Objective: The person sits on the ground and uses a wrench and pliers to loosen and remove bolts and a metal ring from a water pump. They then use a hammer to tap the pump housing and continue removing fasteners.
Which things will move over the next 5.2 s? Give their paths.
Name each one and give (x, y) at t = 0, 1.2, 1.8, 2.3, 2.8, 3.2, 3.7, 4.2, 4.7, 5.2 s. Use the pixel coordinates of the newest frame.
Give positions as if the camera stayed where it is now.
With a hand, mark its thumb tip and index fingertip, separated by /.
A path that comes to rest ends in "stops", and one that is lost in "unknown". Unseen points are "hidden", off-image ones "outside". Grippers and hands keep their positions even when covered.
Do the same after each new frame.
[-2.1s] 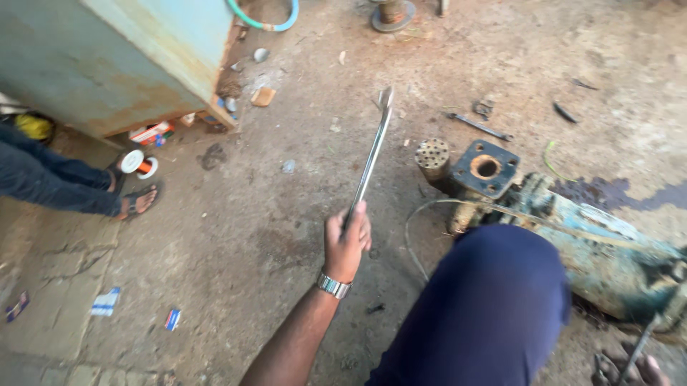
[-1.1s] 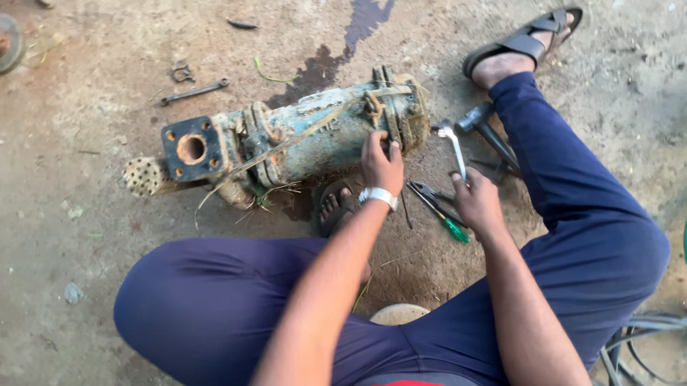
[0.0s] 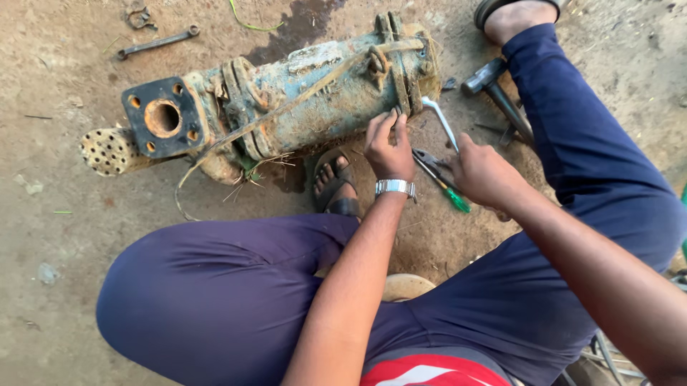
shiny silver ring wrench: (459, 152) (476, 151) (446, 155) (458, 146) (460, 129) (461, 128) (461, 130) (463, 98) (462, 109) (418, 215)
small dark wrench: (159, 43) (159, 43) (159, 43) (159, 43) (159, 43) (159, 43) (168, 44) (178, 44) (235, 21) outside
left hand: (402, 118)/(396, 112) (401, 124)/(394, 109) (401, 120)/(394, 109) (399, 120)/(393, 108) (398, 108)/(389, 102) outside (172, 33)/(171, 33) (177, 58)/(187, 53) (230, 13)/(245, 3) outside
right hand: (454, 160)/(467, 156) (465, 155)/(461, 138) (441, 167)/(448, 140) (445, 155)/(442, 156) (450, 142)/(446, 139) (455, 136)/(451, 134) (457, 148)/(457, 138) (458, 134)/(455, 120) (456, 141)/(454, 128) (421, 227)/(421, 233)

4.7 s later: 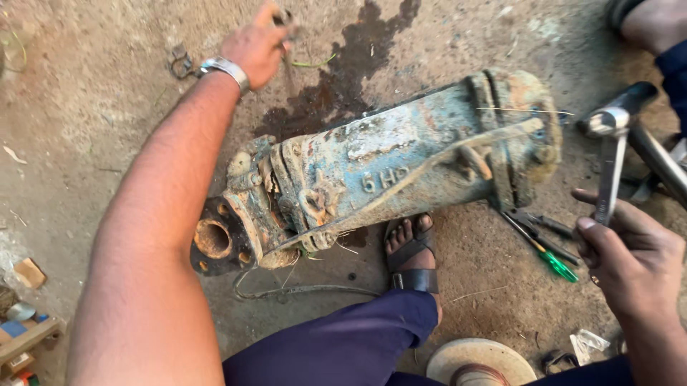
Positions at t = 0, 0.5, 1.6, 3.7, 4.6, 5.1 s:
shiny silver ring wrench: (605, 198) (507, 276) (490, 260) stops
small dark wrench: (287, 51) outside (374, 87) hidden outside outside
left hand: (281, 50)/(297, 33) outside (377, 96)/(360, 96) outside outside outside
right hand: (585, 222)/(580, 200) (513, 289)/(512, 292) (548, 246)/(548, 238) (519, 251)/(518, 239) (501, 257)/(494, 238) (563, 230)/(558, 216)

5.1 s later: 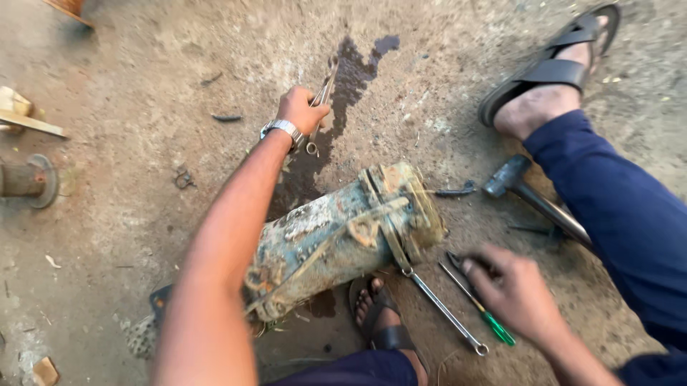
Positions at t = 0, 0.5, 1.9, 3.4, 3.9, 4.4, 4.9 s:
small dark wrench: (318, 99) (439, 304) (392, 280) (403, 255) (404, 260) (403, 257) (411, 279)
long dark ring wrench: (323, 106) (499, 295) (480, 328) (474, 279) (470, 290) (459, 299) (460, 291)
left hand: (335, 107)/(324, 109) (447, 334)/(442, 324) (405, 263)/(397, 272) (414, 255)/(418, 271) (413, 258)/(416, 275) (408, 256)/(411, 259) (420, 297)/(406, 265)
right hand: (468, 271)/(467, 259) (498, 303)/(449, 271) (470, 299)/(456, 292) (472, 295)/(471, 285) (474, 307)/(471, 300) (460, 323)/(460, 276) (452, 307)/(468, 311)

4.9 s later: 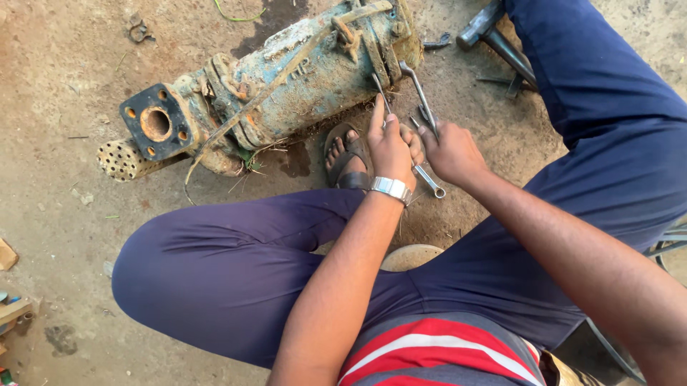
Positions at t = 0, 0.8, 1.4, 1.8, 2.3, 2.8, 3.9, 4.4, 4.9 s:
small dark wrench: (385, 104) (385, 102) (390, 94) (390, 95) (388, 95) (387, 99) (386, 97) (382, 90) (381, 89)
long dark ring wrench: (428, 115) (420, 90) (452, 91) (439, 105) (446, 80) (446, 100) hidden (400, 83) (421, 91)
left hand: (393, 117)/(381, 95) (393, 106)/(376, 88) (400, 100)/(380, 80) (397, 96)/(374, 75) (397, 99)/(381, 81) (395, 108)/(376, 81) (401, 86)/(373, 69) (386, 92)/(367, 63) (385, 84)/(369, 57)
right hand: (420, 129)/(433, 138) (408, 95)/(417, 85) (441, 87)/(453, 98) (424, 98)/(440, 104) (425, 83)/(432, 85) (442, 105)/(442, 89) (401, 43)/(411, 65) (405, 44)/(409, 47) (425, 50)/(438, 49)

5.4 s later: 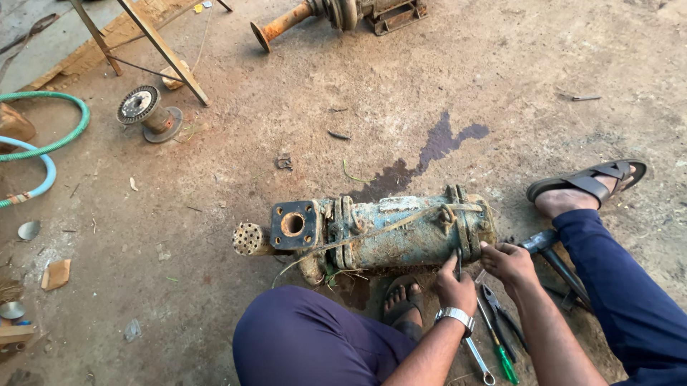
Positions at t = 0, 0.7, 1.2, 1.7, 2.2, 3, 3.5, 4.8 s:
shiny silver ring wrench: (473, 350) (473, 350) (473, 350) (473, 350) (473, 350) (473, 350) (464, 323) (466, 339)
small dark wrench: (459, 266) (458, 265) (450, 264) (446, 265) (446, 262) (449, 258) (447, 262) (443, 262)
black pliers: (501, 318) (501, 318) (501, 318) (501, 318) (501, 318) (501, 318) (501, 318) (516, 308)
left hand: (464, 267)/(454, 246) (466, 258)/(454, 244) (461, 261)/(452, 248) (455, 257)/(449, 250) (453, 262)/(447, 252) (455, 255)/(449, 245) (454, 258)/(449, 245) (453, 260)/(448, 250)
right hand: (481, 241)/(481, 246) (482, 244)/(482, 242) (481, 261)/(477, 246) (480, 273)/(474, 250) (477, 269)/(476, 247) (478, 272)/(476, 251) (446, 345)/(450, 340) (506, 303)/(521, 275)

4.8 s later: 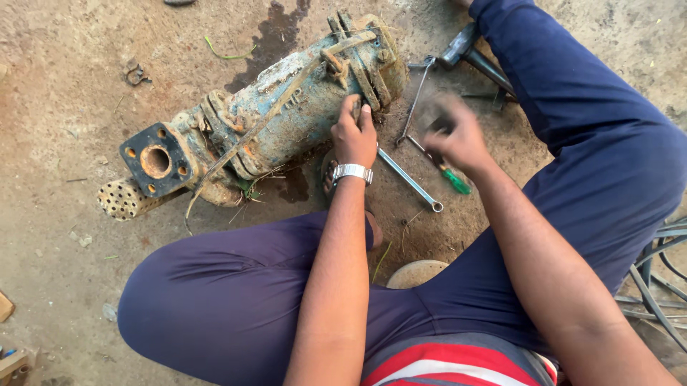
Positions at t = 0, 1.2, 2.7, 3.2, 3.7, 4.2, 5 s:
small dark wrench: (356, 112) (359, 112) (348, 115) (339, 118) stops
black pliers: (440, 129) (446, 92) (450, 149) stops
green-handled screwdriver: (440, 166) (440, 166) (523, 58) (503, 53) (515, 46) (498, 47) (512, 41)
left hand: (366, 105)/(358, 95) (363, 107)/(359, 96) (359, 113)/(352, 102) (348, 119)/(341, 111) stops
right hand: (429, 128)/(438, 90) (419, 136)/(422, 80) (472, 67)/(483, 59) (545, 45)/(496, 67) (560, 56)/(507, 65) (541, 47)/(487, 66) (559, 46)/(506, 59)

